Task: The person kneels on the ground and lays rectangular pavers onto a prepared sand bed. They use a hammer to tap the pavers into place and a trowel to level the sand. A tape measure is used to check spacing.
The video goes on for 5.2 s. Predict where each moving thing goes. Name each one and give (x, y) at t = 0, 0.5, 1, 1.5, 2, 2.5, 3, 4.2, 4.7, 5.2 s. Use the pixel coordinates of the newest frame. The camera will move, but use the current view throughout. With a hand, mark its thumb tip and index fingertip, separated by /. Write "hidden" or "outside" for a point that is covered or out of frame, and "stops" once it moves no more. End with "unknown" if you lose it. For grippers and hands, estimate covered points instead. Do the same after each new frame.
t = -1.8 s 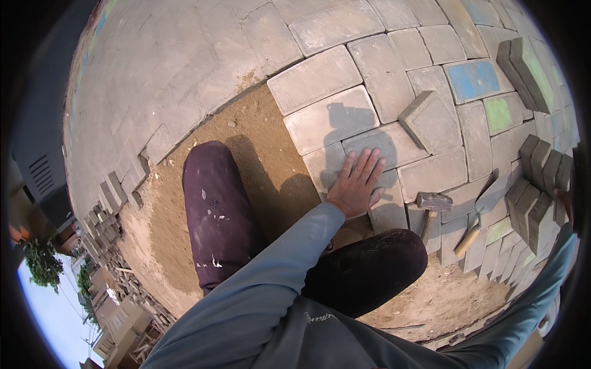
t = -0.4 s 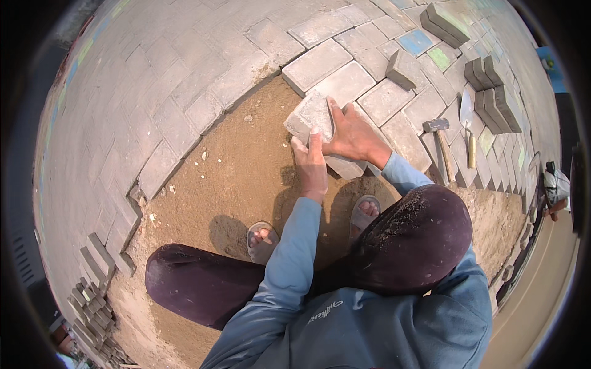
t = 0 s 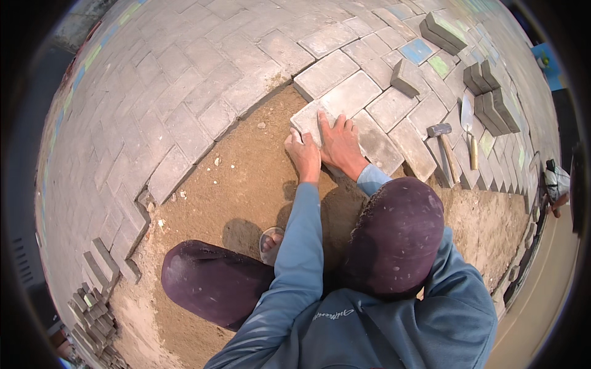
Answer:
light grey rectangular paver: (316, 125) (323, 135) (325, 138) (331, 136) (329, 138) stops
hammer with wooden handle: (444, 144) (444, 144) (444, 144) (449, 145) (407, 125) (360, 117) (327, 128) (340, 148) (344, 149) (358, 147)
left hand: (307, 131)/(294, 129) (311, 141)/(302, 136) (315, 144)/(301, 139) (320, 146)/(304, 139) (324, 151)/(307, 146) (326, 152)/(312, 145) (328, 152)/(311, 146) (323, 165)/(312, 144) stops
right hand: (315, 144)/(325, 112) (330, 176)/(333, 148) (348, 171)/(354, 148) (441, 156)/(449, 151) (403, 145)/(405, 147) (358, 137)/(368, 132) (340, 138)/(351, 131) (355, 159)/(366, 153) (359, 162)/(370, 157) (369, 165)/(378, 160)

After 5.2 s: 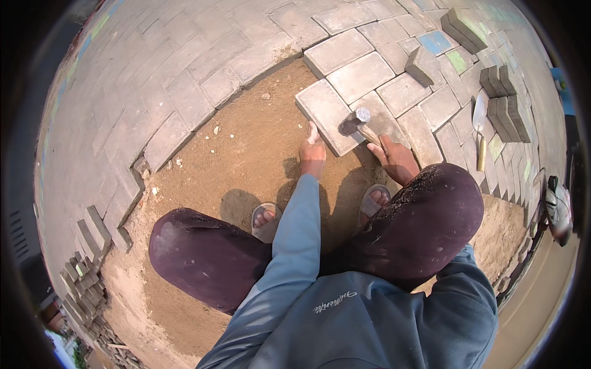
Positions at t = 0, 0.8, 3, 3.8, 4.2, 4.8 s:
hammer with wooden handle: (363, 128) (356, 111) (448, 126) stops
blue-tinted rectangular paver: hidden hidden hidden hidden (505, 160) (461, 178)
small pale stone: (265, 96) (265, 96) (265, 96) (265, 96) (265, 96) (260, 83)
left hand: (322, 144)/(312, 122) (330, 132)/(317, 125) (391, 130)/(381, 105) (393, 127)/(382, 103) (399, 122)/(388, 97) (266, 83)/(266, 79)
right hand: (372, 148)/(383, 145) (362, 126)/(374, 123) (527, 138)/(531, 134) (519, 141)/(523, 120) (508, 147)/(521, 137) (459, 217)/(486, 192)

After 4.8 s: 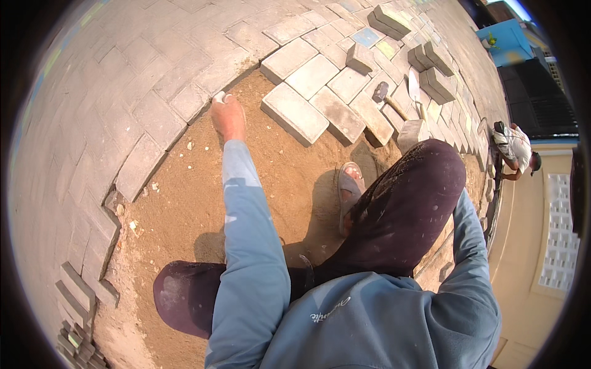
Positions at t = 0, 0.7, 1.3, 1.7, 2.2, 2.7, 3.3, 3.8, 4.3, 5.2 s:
hammer with wooden handle: (389, 100) (389, 100) (389, 100) (389, 100) (389, 100) (389, 100) (389, 100) (389, 99) (381, 116) (370, 138)
blue-tinted rectangular paver: (411, 135) (370, 193) (356, 195) (353, 195) (331, 174) (313, 154) stops
small pale stone: (221, 97) (244, 130) hidden hidden hidden hidden hidden hidden hidden hidden
left hand: (228, 94)/(225, 92) (251, 129)/(254, 129) (346, 214)/(356, 182) (358, 211)/(367, 178) (343, 188)/(328, 155) (324, 168)/(310, 137) (322, 168)/(312, 135) (325, 168)/(312, 135) (327, 167)/(312, 136) (312, 185)/(292, 156)
right hand: (421, 165)/(436, 138) (387, 202)/(395, 178) (366, 205)/(367, 182) (384, 206)/(393, 197) (385, 206)/(394, 197) (386, 207)/(394, 198) (391, 199)/(397, 191) (389, 112)/(394, 104) (380, 132)/(380, 136) (367, 156)/(365, 158)

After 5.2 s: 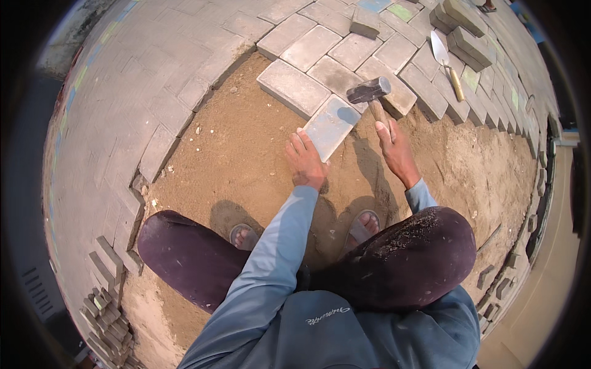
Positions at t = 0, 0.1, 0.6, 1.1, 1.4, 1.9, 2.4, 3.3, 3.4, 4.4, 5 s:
hammer with wooden handle: (374, 101) (386, 103) (360, 116) (355, 107) (348, 109) (342, 113) (359, 117) (354, 121) (356, 120) (359, 122) (365, 121)
left hand: (327, 163)/(300, 131) (326, 164)/(298, 132) (321, 162)/(296, 129) (328, 161)/(300, 128) (320, 151)/(292, 127) (321, 148)/(295, 128) (321, 145)/(296, 125) (327, 144)/(301, 125) stops
right hand: (378, 126)/(382, 130) (380, 127)/(385, 132) (362, 135)/(374, 138) (362, 125)/(372, 128) (353, 131)/(364, 135) (350, 133)/(362, 131) (363, 138)/(371, 138) (359, 139)/(368, 141) (359, 139)/(367, 141) (360, 140)/(363, 140) (364, 136)/(363, 141)

